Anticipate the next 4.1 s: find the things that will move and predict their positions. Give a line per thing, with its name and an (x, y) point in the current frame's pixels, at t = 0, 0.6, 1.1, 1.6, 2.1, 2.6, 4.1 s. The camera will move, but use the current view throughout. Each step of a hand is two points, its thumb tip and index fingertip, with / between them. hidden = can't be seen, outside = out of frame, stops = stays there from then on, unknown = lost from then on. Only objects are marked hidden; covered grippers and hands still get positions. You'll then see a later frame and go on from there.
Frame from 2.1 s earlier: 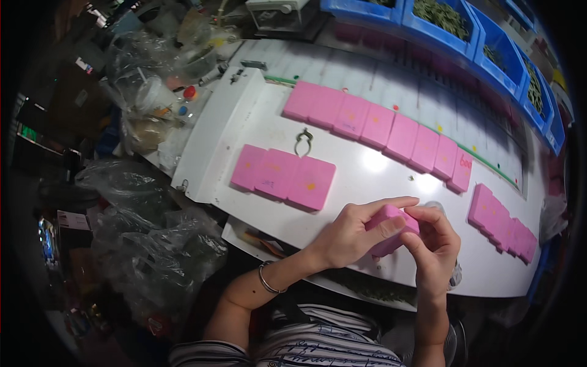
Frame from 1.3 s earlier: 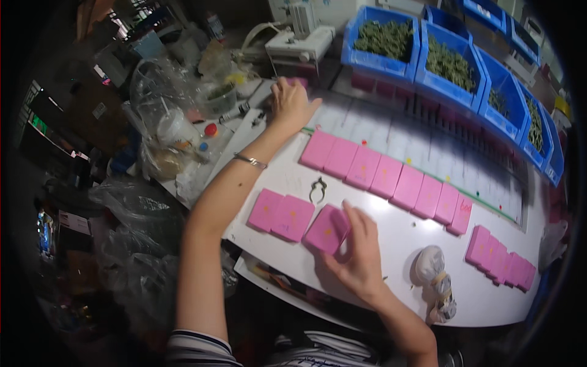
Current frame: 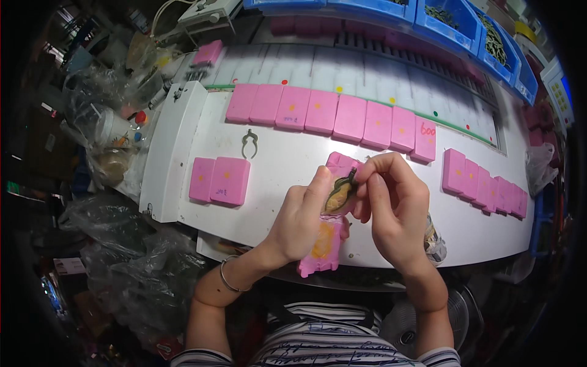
pink rubber mold: (330, 216) (335, 207) (342, 249) (339, 252) (329, 241) (320, 235) (358, 222)
green wax ring pattern: (340, 193) (350, 199) (363, 220) (378, 234) (379, 243) (381, 211) (268, 166)
tied cloth powder pouch: (434, 243) (434, 243) (434, 243) (434, 243) (434, 243) (434, 243) (380, 201)
left hand: (319, 164)/(353, 199) (325, 169)/(343, 192) (362, 237)/(365, 217) (369, 243)/(376, 231) (369, 239)/(376, 226) (341, 224)/(345, 196) (342, 170)/(376, 193)
right hand: (368, 179)/(361, 173) (369, 206)/(374, 199) (370, 238)/(386, 225) (396, 230)/(405, 267) (406, 231)/(391, 253) (388, 225)/(384, 217) (392, 235)/(374, 213)

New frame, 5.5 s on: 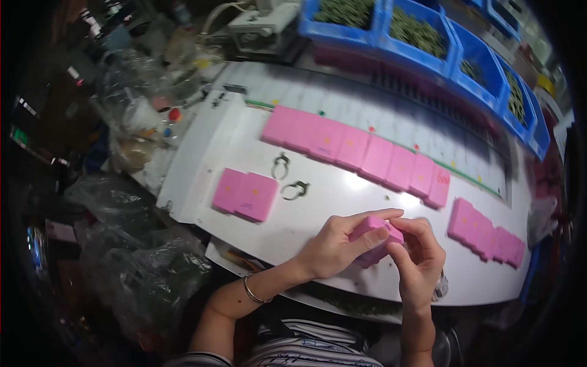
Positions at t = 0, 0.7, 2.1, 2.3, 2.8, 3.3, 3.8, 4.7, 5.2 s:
pink rubber mold: (376, 241) (266, 68) (251, 67) (251, 67) (251, 67) (251, 67) hidden hidden hidden
green wax ring pattern: (281, 165) (281, 165) (309, 225) (321, 236) (369, 281) (377, 294) (374, 290) (369, 286) (366, 289)
small metal blade: hidden hidden hidden hidden (396, 301) (396, 294) (392, 293) (384, 288) (384, 289)
left hand: (383, 228)/(390, 205) (272, 72)/(256, 67) (309, 204)/(313, 201) (325, 219)/(331, 216) (374, 288)/(384, 271) (383, 299)/(393, 285) (386, 295)/(391, 283) (379, 292)/(385, 280) (374, 290)/(383, 275)
right hand: (386, 245)/(393, 224) (368, 226)/(364, 219) (291, 289)/(289, 281) (293, 291)/(291, 285) (396, 301)/(405, 294) (389, 300)/(405, 292) (383, 300)/(407, 290) (390, 294)/(399, 291) (393, 290)/(399, 289)

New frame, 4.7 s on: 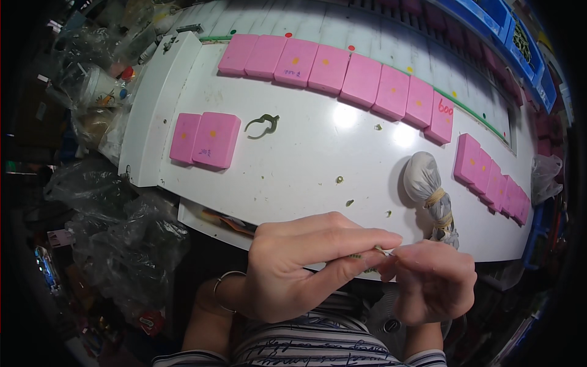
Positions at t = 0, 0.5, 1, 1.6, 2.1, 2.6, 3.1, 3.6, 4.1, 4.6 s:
green wax ring pattern: (365, 251) (361, 256) (348, 250) (353, 244) (351, 241) (354, 237) (358, 234) stops
small metal blade: (386, 252) (386, 252) (397, 231) (386, 241) (385, 233) (381, 241) (388, 247) (392, 243) (391, 247) (390, 247)
left hand: (379, 257)/(388, 239) (372, 253)/(384, 231) (360, 256)/(375, 228) (363, 251)/(379, 223) (359, 242)/(374, 220) (364, 249)/(373, 221) (381, 258)/(371, 222) (383, 265)/(371, 230) (376, 262)/(367, 233) (375, 256)/(367, 228)
right hand: (395, 261)/(409, 257) (399, 253)/(408, 254) (400, 244)/(410, 238) (390, 252)/(394, 241) (385, 249)/(391, 234) (395, 242)/(397, 238) (388, 254)/(396, 242) (386, 252)/(403, 240) (385, 256)/(407, 245) (395, 254)/(405, 242)

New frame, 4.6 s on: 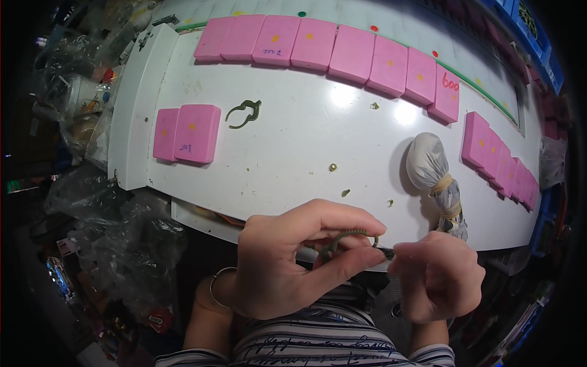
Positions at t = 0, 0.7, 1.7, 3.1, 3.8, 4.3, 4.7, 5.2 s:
green wax ring pattern: (349, 240) hidden (343, 235) (344, 235) (342, 233) (357, 253) (349, 239) (372, 231)
small metal blade: (386, 249) (385, 241) (379, 238) (379, 244) (378, 238) (391, 246) (372, 254) (357, 254)
right hand: (393, 254)/(404, 245) (403, 242)/(409, 240) (390, 245)/(398, 243) (388, 249)/(392, 248) (389, 245)/(396, 240) (379, 257)/(400, 246) (373, 261)/(380, 254) (369, 253)/(373, 242)

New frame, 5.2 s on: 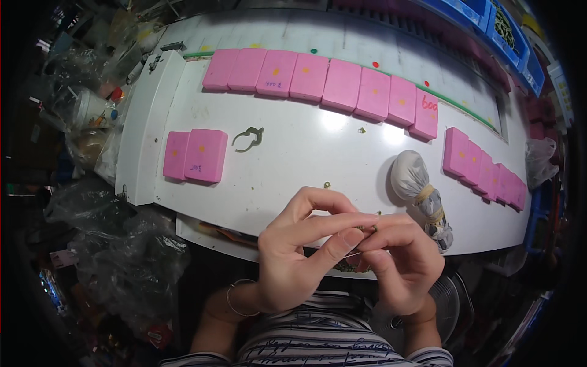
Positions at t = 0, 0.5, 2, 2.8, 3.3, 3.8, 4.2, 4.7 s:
green wax ring pattern: (365, 233) (364, 241) (371, 248) (372, 244) (372, 243) (372, 240) (373, 238) (375, 244)
small metal blade: (354, 254) (382, 240) (379, 241) (376, 239) (379, 241) (378, 238) (379, 235) (371, 243)
left hand: (352, 232)/(362, 219) (361, 256)/(362, 230) (366, 262)/(371, 229) (360, 251)/(360, 230) (361, 246)/(361, 228) (364, 244)/(362, 227) (363, 241)/(360, 224) (364, 242)/(364, 219)
right hand: (364, 253)/(367, 243) (385, 239)/(396, 233) (370, 248)/(391, 237) (377, 246)/(386, 238) (379, 245)/(393, 237) (379, 244)/(395, 236) (380, 240)/(392, 234) (372, 246)/(381, 239)

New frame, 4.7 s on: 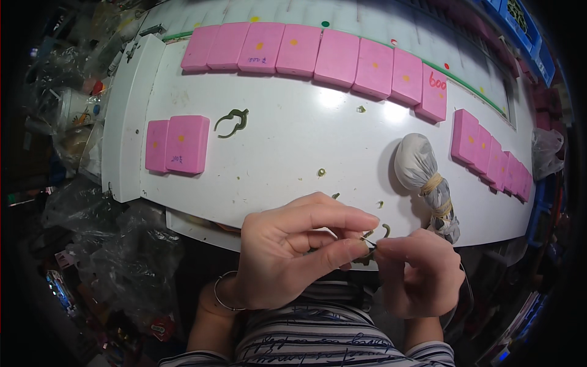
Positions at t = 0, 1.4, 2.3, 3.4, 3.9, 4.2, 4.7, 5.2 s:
green wax ring pattern: (374, 243) (356, 266) (318, 174) stops
green wax ring pattern: (232, 122) (232, 122) (232, 122) (317, 185) (343, 274) (340, 287) (338, 282) (337, 272)
small metal blade: (371, 244) hidden (370, 187) (318, 203) (384, 270) (379, 264) (366, 268) (375, 256)
left hand: (362, 245)/(363, 217) (337, 236)/(359, 217) (270, 150)/(259, 135) (312, 188)/(304, 169) (346, 254)/(342, 234) (349, 265)/(353, 247) (341, 261)/(357, 246) (341, 255)/(356, 240)
right hand: (371, 246)/(382, 241) (351, 243)/(367, 238) (378, 193)/(382, 192) (330, 204)/(328, 194) (375, 261)/(393, 266) (367, 265)/(385, 271) (371, 269)/(375, 273) (370, 267)/(376, 266)

